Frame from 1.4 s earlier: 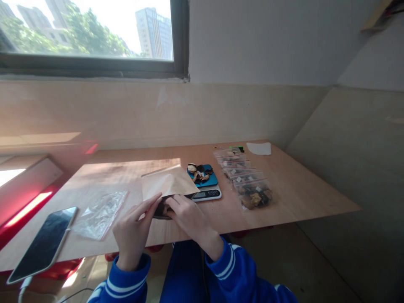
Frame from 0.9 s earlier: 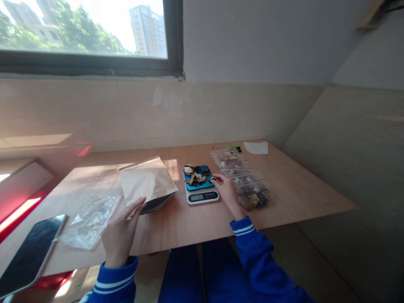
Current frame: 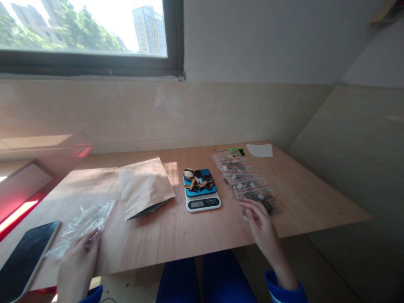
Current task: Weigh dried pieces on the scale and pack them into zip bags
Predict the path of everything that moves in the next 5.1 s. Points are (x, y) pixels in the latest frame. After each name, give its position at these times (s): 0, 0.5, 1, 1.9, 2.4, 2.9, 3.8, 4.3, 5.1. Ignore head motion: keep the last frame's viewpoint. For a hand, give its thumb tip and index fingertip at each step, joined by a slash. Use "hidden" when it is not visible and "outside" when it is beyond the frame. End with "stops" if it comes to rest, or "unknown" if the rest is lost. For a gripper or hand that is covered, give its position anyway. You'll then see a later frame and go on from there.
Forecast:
clear zip bag with red seal: (82, 229) (176, 201) (171, 211) (159, 206) (178, 206) (180, 206) (176, 208) (178, 210) (172, 211)
left hand: (101, 231)/(100, 235) (172, 240)/(172, 230) (177, 236)/(180, 225) (147, 218)/(142, 211) (168, 211)/(165, 205) (171, 210)/(168, 203) (165, 212)/(164, 205) (168, 210)/(168, 204) (161, 213)/(160, 205)
right hand: (248, 208)/(239, 205) (176, 229)/(173, 216) (176, 232)/(180, 233) (212, 191)/(206, 174) (205, 187)/(201, 182) (207, 181)/(205, 178) (206, 182)/(204, 179) (198, 180)/(196, 178) (194, 188)/(192, 188)

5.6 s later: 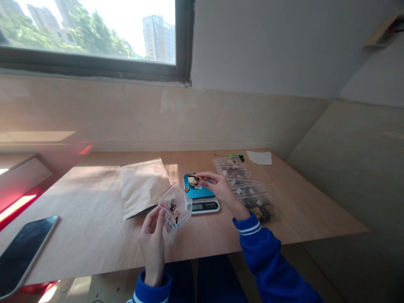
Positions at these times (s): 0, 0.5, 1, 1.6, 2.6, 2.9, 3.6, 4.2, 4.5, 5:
clear zip bag with red seal: (175, 210) (171, 210) (172, 212) (172, 213) (171, 213) (170, 213) (182, 233) (209, 231) stops
bunch of dried peel pieces: (194, 181) (192, 182) (193, 184) (195, 182) (173, 211) (172, 212) (185, 233) (210, 235) stops
left hand: (163, 212)/(162, 205) (159, 214)/(158, 207) (159, 215)/(158, 208) (159, 215)/(159, 208) (155, 215)/(157, 209) (154, 216)/(156, 209) (170, 219)/(177, 210) (192, 237)/(191, 226) (192, 225)/(190, 228) (188, 220)/(190, 218)
right hand: (197, 182)/(195, 177) (187, 187)/(185, 174) (189, 187)/(186, 186) (191, 182)/(189, 183) (198, 180)/(195, 174) (197, 180)/(196, 175) (194, 206)/(186, 200) (230, 205)/(222, 205) (231, 210)/(223, 210) (241, 206)/(233, 218)

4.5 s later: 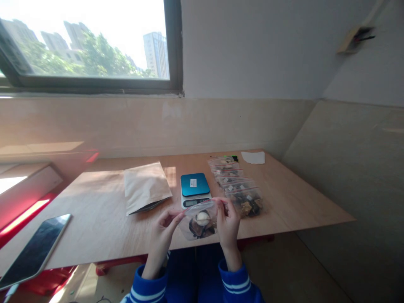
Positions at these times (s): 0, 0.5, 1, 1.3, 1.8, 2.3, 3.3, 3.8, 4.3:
clear zip bag with red seal: (200, 221) (198, 219) (190, 227) (185, 226) (177, 230) (181, 232) (180, 232) (177, 239) (173, 243)
bunch of dried peel pieces: (201, 224) (198, 224) (191, 228) (184, 226) (176, 233) (180, 236) (180, 235) (178, 242) (174, 247)
left hand: (184, 214)/(184, 217) (180, 210)/(183, 209) (166, 213)/(167, 217) (162, 217)/(162, 221) (163, 222)/(165, 221) (169, 222)/(168, 221) (169, 222)/(169, 222) (165, 226)/(165, 226) (154, 226)/(155, 229)
right hand: (217, 200)/(213, 202) (226, 196)/(221, 208) (219, 200)/(210, 210) (216, 202)/(206, 199) (175, 221)/(174, 213) (182, 213)/(179, 219) (182, 217)/(181, 222) (181, 225)/(179, 230) (182, 228)/(177, 236)

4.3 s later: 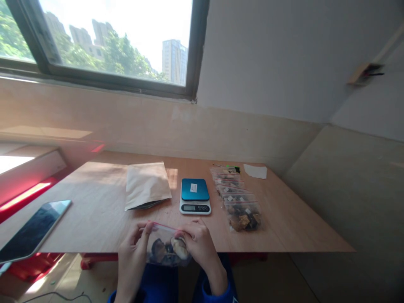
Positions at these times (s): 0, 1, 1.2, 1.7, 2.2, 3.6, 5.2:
clear zip bag with red seal: (168, 245) (173, 239) (171, 243) (171, 239) (172, 239) (252, 219) hidden
bunch of dried peel pieces: (169, 249) (174, 243) (172, 247) (173, 243) (173, 244) (253, 222) hidden
left hand: (153, 224)/(152, 227) (166, 226)/(164, 227) (162, 224)/(159, 226) (160, 224)/(157, 221) (158, 224)/(158, 225) unknown
right hand: (178, 231)/(173, 239) (176, 231)/(174, 230) (179, 228)/(174, 236) (186, 227)/(178, 235) (191, 228)/(185, 233) (245, 210)/(247, 205) unknown

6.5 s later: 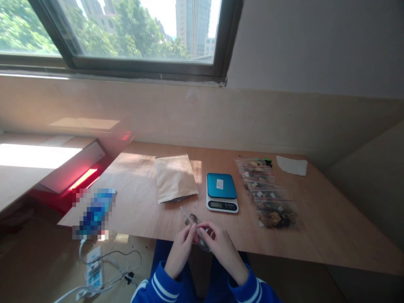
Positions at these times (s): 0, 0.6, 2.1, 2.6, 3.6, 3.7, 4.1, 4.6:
clear zip bag with red seal: (196, 231) (193, 228) (188, 217) (187, 217) (189, 216) (189, 216) (191, 215) (193, 212)
bunch of dried peel pieces: (196, 231) (193, 229) (189, 218) (189, 219) (190, 219) (190, 218) (193, 212) (207, 193)
left hand: (196, 225)/(197, 239) (198, 227)/(200, 237) (196, 232)/(201, 235) (182, 226)/(184, 230) (176, 197)/(175, 185) (177, 196)/(177, 185) (169, 178)/(171, 173) (167, 164)/(167, 165)
right hand: (200, 228)/(196, 231) (200, 228)/(200, 233) (190, 213)/(187, 210) (189, 217)/(185, 217) (193, 216)/(182, 216) (193, 216)/(182, 215) (199, 211)/(187, 205) (200, 198)/(200, 185)

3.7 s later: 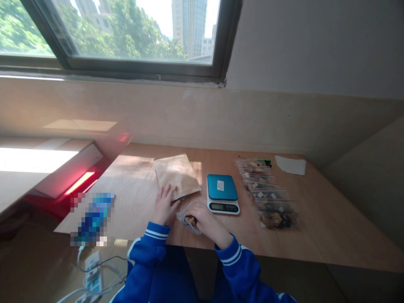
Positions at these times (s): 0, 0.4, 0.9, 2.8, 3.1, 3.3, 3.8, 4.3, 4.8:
clear zip bag with red seal: (190, 219) (192, 218) (195, 216) (192, 218) (194, 216) (193, 212) (189, 221) (184, 221) (178, 221)
bunch of dried peel pieces: (191, 221) (195, 215) (209, 195) (192, 216) (195, 213) (196, 209) (199, 215) (193, 166) (173, 158)
left hand: (178, 199)/(177, 187) (169, 181)/(171, 175) (167, 167)/(168, 168) (146, 161)/(145, 156) (148, 199)/(143, 197) (160, 211)/(158, 209) (176, 213)/(181, 206) (167, 214)/(179, 212) (163, 215)/(169, 211)
right hand: (194, 218)/(183, 217) (200, 214)/(188, 208) (202, 201)/(201, 187) (193, 214)/(191, 213) (192, 214)/(187, 213) (193, 212)/(187, 205) (192, 223)/(185, 213) (188, 171)/(183, 158) (169, 165)/(163, 156)

